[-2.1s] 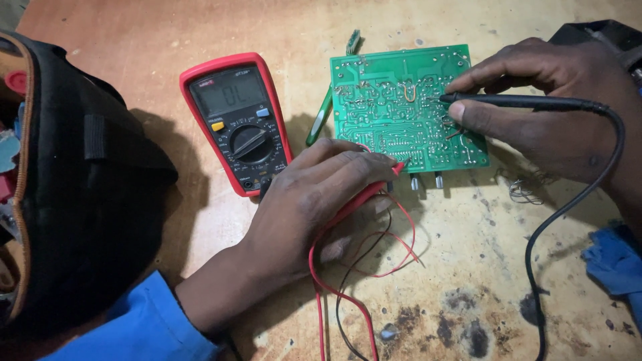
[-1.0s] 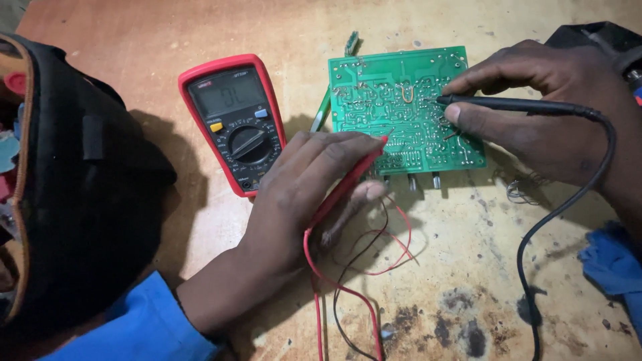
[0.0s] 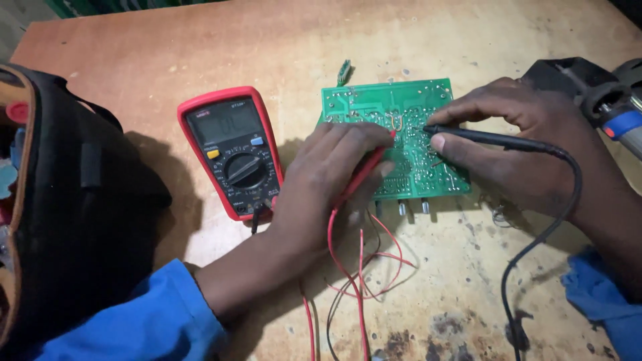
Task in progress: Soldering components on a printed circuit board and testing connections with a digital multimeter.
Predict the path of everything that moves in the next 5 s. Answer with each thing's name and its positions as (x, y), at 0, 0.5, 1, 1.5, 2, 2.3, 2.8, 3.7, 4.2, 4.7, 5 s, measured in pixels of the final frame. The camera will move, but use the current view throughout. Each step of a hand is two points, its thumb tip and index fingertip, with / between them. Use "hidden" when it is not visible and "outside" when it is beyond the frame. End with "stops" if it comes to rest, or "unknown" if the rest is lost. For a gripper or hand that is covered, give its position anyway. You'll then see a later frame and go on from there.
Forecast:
red multimeter probe: (364, 172) (372, 166) (374, 170) (376, 162) (378, 164) (377, 165) stops
left hand: (392, 164)/(391, 147) (398, 157)/(396, 140) (402, 167)/(403, 135) (401, 160)/(403, 127) (400, 163)/(405, 125) stops
right hand: (437, 141)/(429, 126) (434, 141)/(430, 122) (452, 126)/(444, 106) (447, 130)/(441, 115) (445, 131)/(437, 117) (444, 127)/(441, 108) (443, 130)/(438, 112) (444, 129)/(437, 112) (446, 130)/(440, 116) (445, 136)/(437, 123) (445, 134)/(438, 122)

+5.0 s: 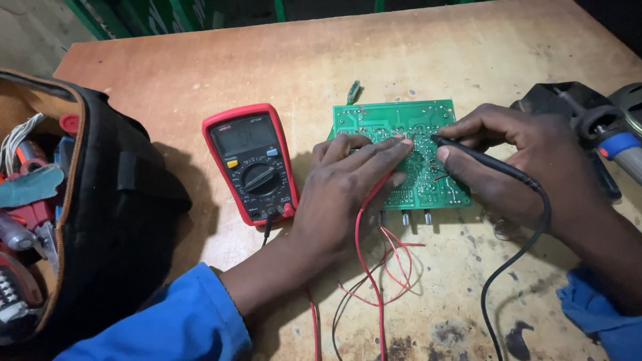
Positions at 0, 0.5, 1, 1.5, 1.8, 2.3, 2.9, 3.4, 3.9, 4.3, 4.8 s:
red multimeter probe: (381, 183) (381, 183) (381, 184) (381, 184) (381, 184) (381, 185) (381, 184) (381, 184) (373, 190) (348, 203) (346, 214)
left hand: (404, 179)/(411, 142) (404, 179)/(411, 142) (405, 179)/(411, 143) (405, 179)/(411, 143) (405, 179)/(411, 142) (404, 179)/(411, 142) (405, 179)/(411, 142) (405, 179)/(412, 143) (397, 176)/(403, 144) (369, 175)/(367, 153) (369, 195)/(371, 166)

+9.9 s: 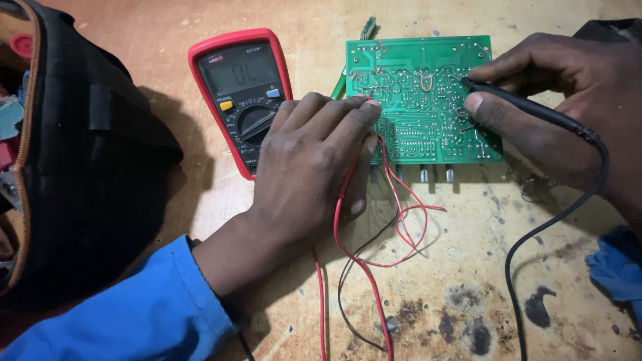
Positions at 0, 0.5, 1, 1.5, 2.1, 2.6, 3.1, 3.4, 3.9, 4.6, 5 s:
green circuit board with gold heatsink: (421, 99) (421, 99) (421, 99) (421, 99) (421, 99) (421, 99) (421, 99) (421, 99) (421, 99) (423, 99) (434, 111)
red multimeter probe: (353, 166) (352, 168) (351, 171) (351, 171) (352, 171) (347, 164) (351, 167) (359, 172) (359, 172) (352, 163) (366, 173)
black multimeter probe: (526, 104) (525, 104) (526, 106) (527, 105) (526, 105) (532, 102) (502, 117) (497, 123) (495, 122) (471, 109) (479, 114)
left hand: (376, 135)/(378, 110) (376, 135)/(377, 110) (375, 138)/(377, 112) (376, 138)/(378, 111) (377, 138)/(379, 111) (371, 130)/(376, 105) (378, 140)/(377, 110) (379, 183)/(389, 121) (383, 186)/(390, 122) (375, 140)/(378, 100) (378, 183)/(390, 120)
right hand: (471, 100)/(473, 73) (470, 100)/(474, 73) (473, 100)/(476, 75) (472, 101)/(474, 75) (473, 103)/(473, 72) (481, 91)/(483, 71) (455, 116)/(448, 87) (450, 125)/(440, 99) (448, 126)/(438, 100) (443, 118)/(427, 79) (448, 120)/(430, 88)

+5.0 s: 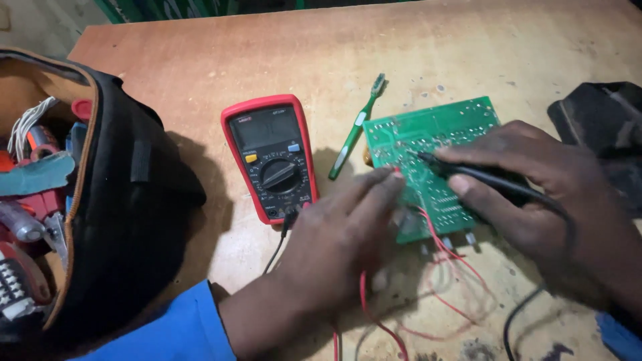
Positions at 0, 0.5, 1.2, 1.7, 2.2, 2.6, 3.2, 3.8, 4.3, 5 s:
green circuit board with gold heatsink: (441, 168) (449, 172) (449, 172) (449, 172) (449, 172) (449, 172) (450, 166) (472, 141) (498, 136) (414, 169)
red multimeter probe: (378, 226) (386, 227) (387, 227) (388, 227) (389, 229) (390, 230) (383, 232) (383, 214) (374, 203) (366, 211)
black multimeter probe: (485, 178) (505, 189) (503, 194) (505, 198) (500, 199) (500, 199) (476, 198) (491, 175) (629, 131) (516, 194)
left hand: (390, 234)/(401, 178) (395, 233)/(405, 189) (400, 248)/(406, 190) (398, 240)/(406, 189) (396, 245)/(406, 188) (400, 252)/(408, 187) (395, 248)/(408, 184) (406, 212)/(413, 160) (398, 199)/(400, 153) (390, 207)/(394, 165)
right hand: (455, 182)/(438, 150) (470, 186)/(460, 168) (467, 192)/(457, 174) (468, 194)/(456, 171) (463, 196)/(452, 174) (464, 193)/(454, 177) (458, 229)/(434, 192) (451, 215)/(450, 158) (554, 136)/(566, 130) (449, 221)/(485, 190)

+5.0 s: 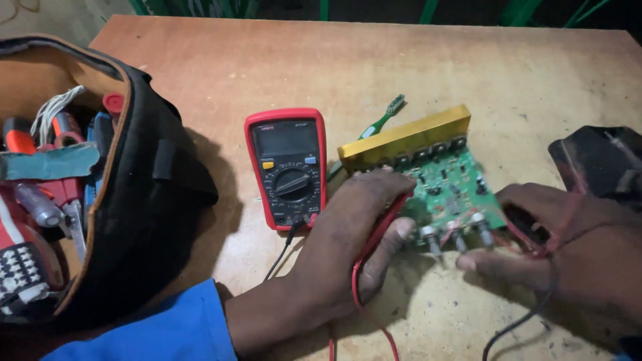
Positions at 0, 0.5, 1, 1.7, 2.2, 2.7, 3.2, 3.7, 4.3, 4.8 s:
green circuit board with gold heatsink: (426, 189) (411, 196) stops
red multimeter probe: (382, 227) (395, 253) (418, 286) (401, 248) (410, 235) (407, 232) (407, 231) stops
black multimeter probe: (522, 223) (550, 270) (526, 223) (502, 206) (509, 198) (490, 208) (486, 208) (480, 205) (480, 200) (481, 199)
left hand: (407, 225)/(413, 185) (418, 246)/(427, 212) (450, 337)/(486, 310) (409, 266)/(413, 246) (415, 234)/(420, 216) (407, 229)/(416, 218) (406, 231)/(417, 216) (408, 231)/(416, 213) stops
right hand: (455, 242)/(491, 214) (520, 309)/(492, 249) (562, 260)/(517, 260) (468, 208)/(454, 193) (477, 196)/(473, 188) (463, 208)/(453, 197) (461, 210)/(451, 193) (462, 206)/(450, 190) stops

